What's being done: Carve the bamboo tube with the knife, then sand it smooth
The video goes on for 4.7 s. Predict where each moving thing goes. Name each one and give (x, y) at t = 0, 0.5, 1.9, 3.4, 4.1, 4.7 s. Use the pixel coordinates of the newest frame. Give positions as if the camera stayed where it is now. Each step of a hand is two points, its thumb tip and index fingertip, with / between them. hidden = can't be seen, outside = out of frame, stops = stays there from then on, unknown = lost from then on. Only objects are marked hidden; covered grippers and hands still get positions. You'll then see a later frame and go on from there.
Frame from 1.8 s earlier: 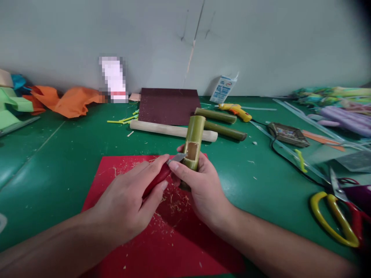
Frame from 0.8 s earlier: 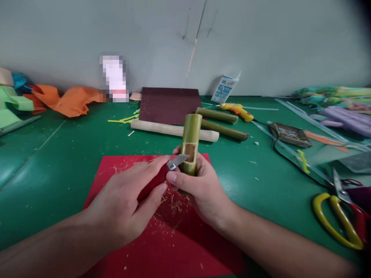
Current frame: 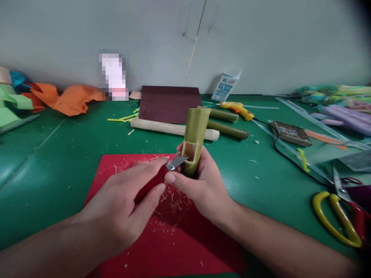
green bamboo tube with rectangular hole: (194, 145) (189, 150) (197, 145) (194, 145) (197, 146) (192, 157)
right hand: (165, 177)/(180, 151) (166, 172)/(178, 161) (167, 176)/(183, 148) (171, 165)/(181, 151) (170, 169)/(182, 156) (173, 165)/(178, 172)

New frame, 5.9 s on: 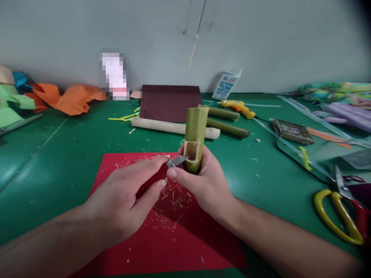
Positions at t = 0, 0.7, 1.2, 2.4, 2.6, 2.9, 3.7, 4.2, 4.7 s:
red-handled carving knife: (157, 176) (162, 173) (152, 176) (159, 173) (162, 174) (161, 174) (164, 173) (165, 170) (162, 173)
green bamboo tube with rectangular hole: (194, 144) (193, 148) (193, 146) (189, 155) (198, 140) (193, 143) (190, 149) (193, 147) (198, 141)
left hand: (161, 184)/(169, 159) (168, 179)/(173, 153) (164, 181)/(175, 163) (165, 179)/(167, 152) (167, 180)/(172, 154) (166, 181)/(173, 155) (166, 180)/(170, 157) (169, 178)/(175, 153) (168, 180)/(174, 155)
right hand: (168, 171)/(182, 155) (173, 158)/(179, 155) (168, 175)/(181, 152) (171, 161)/(176, 166) (173, 159)/(182, 151) (171, 164)/(183, 147) (174, 158)/(179, 162) (174, 155)/(180, 154) (173, 159)/(184, 149)

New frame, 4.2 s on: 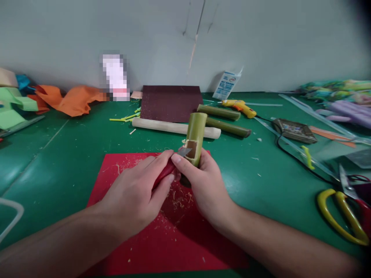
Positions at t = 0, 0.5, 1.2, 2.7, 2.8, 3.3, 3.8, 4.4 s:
red-handled carving knife: (166, 170) (163, 173) (164, 170) (149, 171) (149, 171) (145, 172) stops
green bamboo tube with rectangular hole: (193, 146) (199, 140) (190, 153) (187, 149) (187, 149) (178, 154) (177, 155) (174, 153)
left hand: (170, 177)/(176, 153) (168, 180)/(175, 155) (165, 175)/(170, 152) (148, 176)/(165, 154) (147, 176)/(163, 153) (144, 176)/(160, 160) (148, 174)/(159, 161) (149, 171)/(161, 158)
right hand: (175, 155)/(180, 154) (174, 159)/(184, 148) (172, 156)/(179, 169) (170, 166)/(176, 161) (169, 166)/(176, 161) (170, 171)/(173, 144) (171, 171)/(168, 144) (171, 169)/(170, 140)

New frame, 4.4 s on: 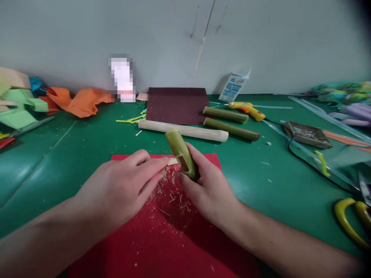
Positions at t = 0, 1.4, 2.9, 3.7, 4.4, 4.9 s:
red-handled carving knife: (151, 177) (154, 164) (160, 170) (152, 160) (128, 139) (115, 149)
green bamboo tube with rectangular hole: (182, 156) (190, 155) (188, 153) (188, 156) (180, 156) (181, 169)
left hand: (157, 174)/(169, 161) (153, 175)/(170, 155) (156, 177)/(169, 155) (154, 166)/(160, 146) (135, 146)/(127, 127) (114, 136)/(107, 128)
right hand: (179, 173)/(177, 143) (181, 164)/(179, 147) (178, 168)/(178, 147) (187, 159)/(181, 146) (180, 166)/(180, 149) (179, 169)/(181, 163)

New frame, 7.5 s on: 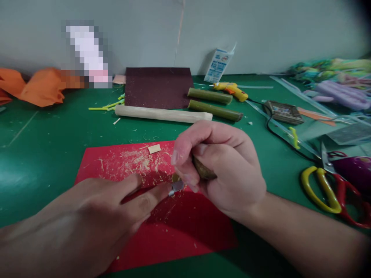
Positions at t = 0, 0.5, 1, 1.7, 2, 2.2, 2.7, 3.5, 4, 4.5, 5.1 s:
red-handled carving knife: hidden (149, 195) (152, 197) (148, 201) (143, 200) (143, 199) (138, 199) (142, 205) (137, 205) (144, 210) (140, 206)
green bamboo tube with rectangular hole: (197, 168) (199, 170) (200, 171) (193, 169) (191, 171) (193, 170) (198, 175) stops
right hand: (191, 154)/(186, 161) (191, 154)/(186, 162) (192, 158)/(202, 163) (193, 158)/(206, 162) (196, 159)/(195, 168) (200, 159)/(191, 168) (190, 161)/(206, 181) (186, 151)/(211, 177) (182, 149)/(210, 175) (192, 156)/(207, 178) (193, 158)/(211, 180)

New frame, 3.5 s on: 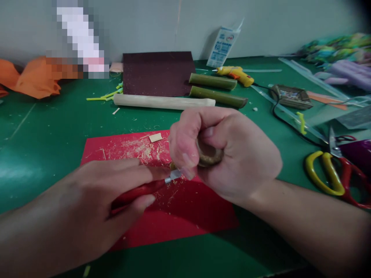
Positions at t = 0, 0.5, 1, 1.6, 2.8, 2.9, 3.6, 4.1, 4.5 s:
red-handled carving knife: (145, 190) (141, 190) (148, 195) (144, 191) (152, 191) (155, 194) (145, 194) (157, 195) (146, 194)
left hand: (145, 190)/(163, 177) (145, 194)/(162, 178) (152, 201)/(172, 182) (149, 194)/(167, 177) (153, 196)/(169, 181) (153, 195)/(172, 181) (149, 197)/(165, 183) (158, 199)/(177, 177) (146, 200)/(163, 179)
right hand: (189, 132)/(216, 154) (184, 131)/(215, 152) (195, 138)/(211, 156) (196, 139)/(216, 157) (196, 136)/(216, 157) (195, 135)/(217, 158) (188, 137)/(213, 156) (196, 132)/(203, 155) (191, 131)/(203, 156)

